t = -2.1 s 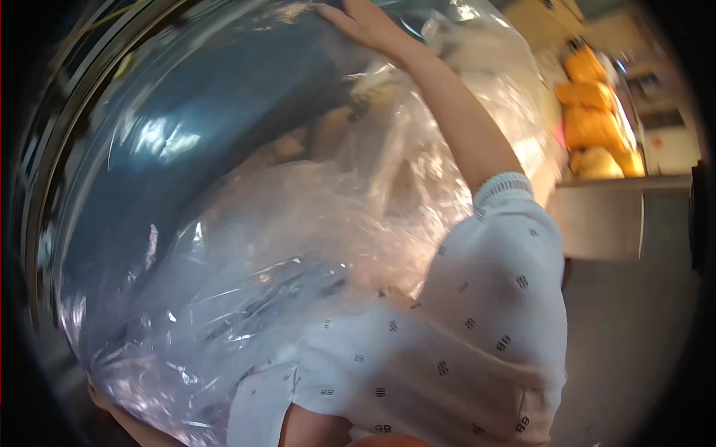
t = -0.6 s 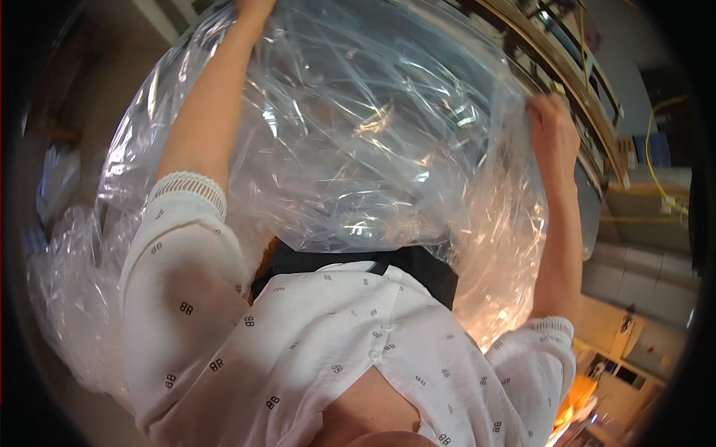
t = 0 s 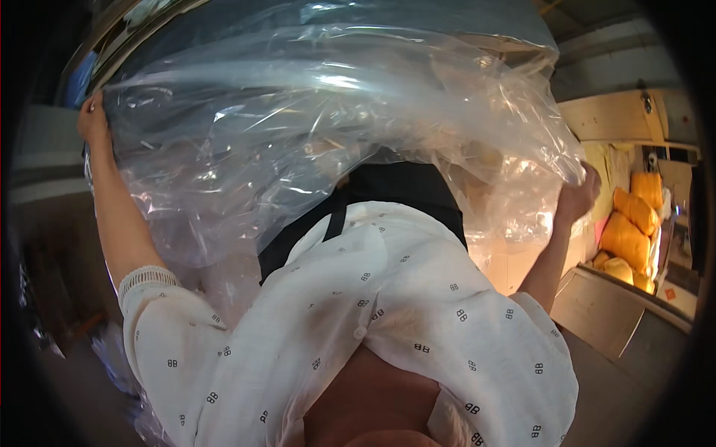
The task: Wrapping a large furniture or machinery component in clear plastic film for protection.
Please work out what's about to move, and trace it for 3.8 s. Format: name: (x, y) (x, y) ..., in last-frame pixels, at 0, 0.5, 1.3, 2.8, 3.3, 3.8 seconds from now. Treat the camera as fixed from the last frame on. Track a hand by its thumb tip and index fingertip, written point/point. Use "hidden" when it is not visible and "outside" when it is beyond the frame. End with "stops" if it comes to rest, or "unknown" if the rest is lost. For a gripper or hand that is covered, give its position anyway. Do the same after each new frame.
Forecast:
large clear plastic sheet: (319, 129) (442, 87) (356, 109) (367, 82) (332, 82) (338, 62)
left hand: (98, 93)/(96, 97) (94, 107)/(90, 112) (80, 139)/(78, 145) (59, 231)/(62, 225) (71, 133)/(73, 130) (80, 103)/(81, 100)
right hand: (577, 181)/(586, 162) (672, 128)/(664, 113) (499, 99)/(508, 97) (493, 0)/(496, 0) outside outside

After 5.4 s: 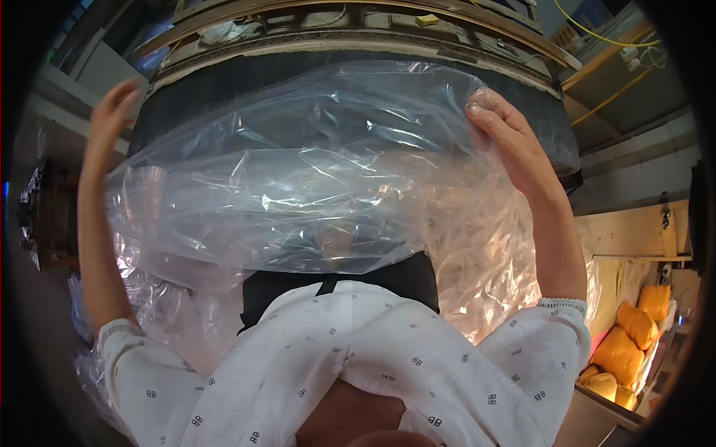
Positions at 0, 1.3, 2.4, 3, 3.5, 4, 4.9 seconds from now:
large clear plastic sheet: (319, 179) (359, 248) (334, 185) (321, 174) (320, 173) (345, 197) (348, 156)
left hand: (126, 102)/(126, 90) (199, 99)/(198, 98) (154, 111)/(154, 113) (163, 92)/(162, 96) (158, 99)/(154, 100) (148, 117)/(145, 117) (155, 125)/(154, 124)
right hand: (474, 109)/(478, 124) (569, 380)/(572, 377) (573, 124)/(574, 128) (323, 309)/(278, 259) (349, 269)/(346, 262) (519, 211)/(520, 201) (495, 213)/(500, 223)

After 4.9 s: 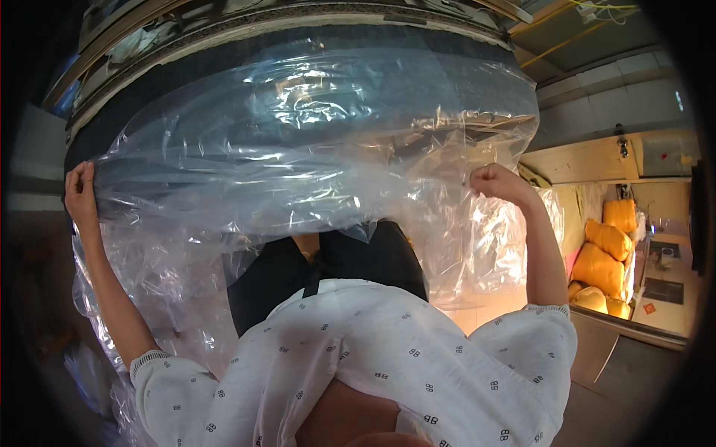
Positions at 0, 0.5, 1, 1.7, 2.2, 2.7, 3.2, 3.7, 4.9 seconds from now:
large clear plastic sheet: (313, 151) (304, 175) (326, 193) (297, 137) (301, 123) (306, 116) (293, 156) (338, 188) (355, 195)
left hand: (87, 166)/(86, 164) (57, 210)/(57, 201) (54, 289)/(53, 279) (96, 102)/(97, 100) (103, 88)/(101, 90) (97, 96)/(101, 97) unknown
right hand: (470, 180)/(475, 188) (393, 114)/(410, 79) (423, 72)/(425, 64) (463, 22)/(462, 22) (467, 21)/(475, 27) (486, 21)/(483, 27) (416, 54)/(418, 51) (428, 98)/(426, 88) (437, 130)/(437, 124)

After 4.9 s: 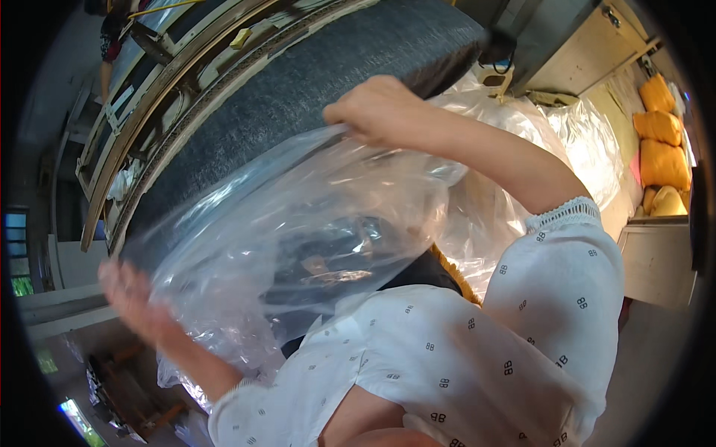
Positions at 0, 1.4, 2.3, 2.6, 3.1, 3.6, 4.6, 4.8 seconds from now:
large clear plastic sheet: (302, 229) (329, 167) (249, 229) (244, 239) (191, 260) (207, 257) (296, 177) (305, 175)
left hand: (107, 274)/(109, 264) (121, 314)/(121, 316) (117, 270)/(119, 268) (115, 263)/(119, 261) (111, 265)/(114, 263) (110, 263)/(112, 262) (116, 328)/(117, 332) (121, 319)/(120, 324)
right hand: (353, 125)/(350, 120) outside outside (228, 73)/(229, 78) (107, 254)/(115, 252) (290, 185)/(203, 102) (439, 42)/(438, 24) (463, 21)/(465, 22)

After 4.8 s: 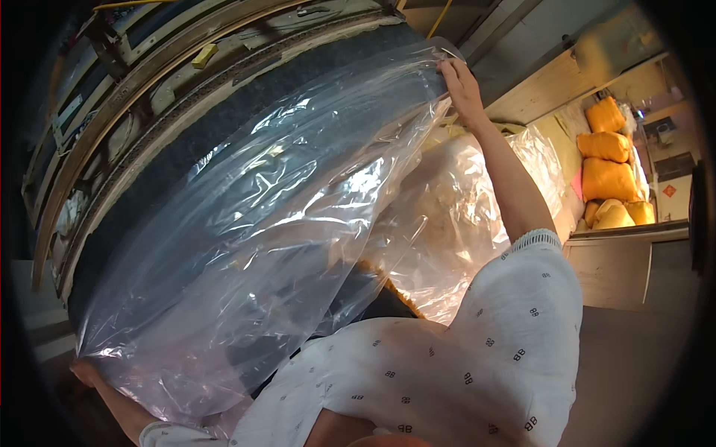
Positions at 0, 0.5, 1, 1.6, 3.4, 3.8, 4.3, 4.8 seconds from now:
large clear plastic sheet: (263, 218) (275, 221) (265, 236) (264, 254) (150, 425) (150, 426) (144, 418) (153, 346)
left hand: (76, 358)/(76, 363) (74, 358)/(73, 360) (69, 369)/(71, 371) (94, 413)/(94, 411) unknown
right hand: (443, 66)/(443, 65) (450, 40)/(448, 42) (450, 77)/(450, 77) (446, 55)/(445, 52) (85, 385)/(61, 368) (103, 397)/(87, 388) (99, 373)/(82, 374) (161, 253)/(143, 235)

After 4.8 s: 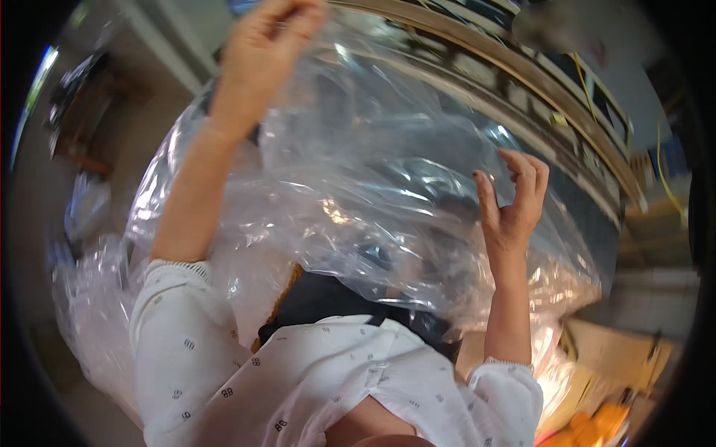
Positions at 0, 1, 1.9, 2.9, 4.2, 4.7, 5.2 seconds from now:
large clear plastic sheet: (380, 190) (421, 223) (417, 180) (401, 160) (348, 145) (356, 151) (358, 162)
left hand: (312, 16)/(316, 13) (194, 53)/(190, 51) (248, 36)/(246, 37) (253, 30)/(264, 35) (189, 63)/(199, 69) (195, 64)/(196, 65) (194, 57)/(196, 47)
right hand: (485, 175)/(502, 157) (574, 241)/(577, 241) (631, 193)/(634, 191) (628, 200)/(624, 195) (602, 233)/(610, 228) (599, 234)/(605, 230) (597, 230)/(605, 226)

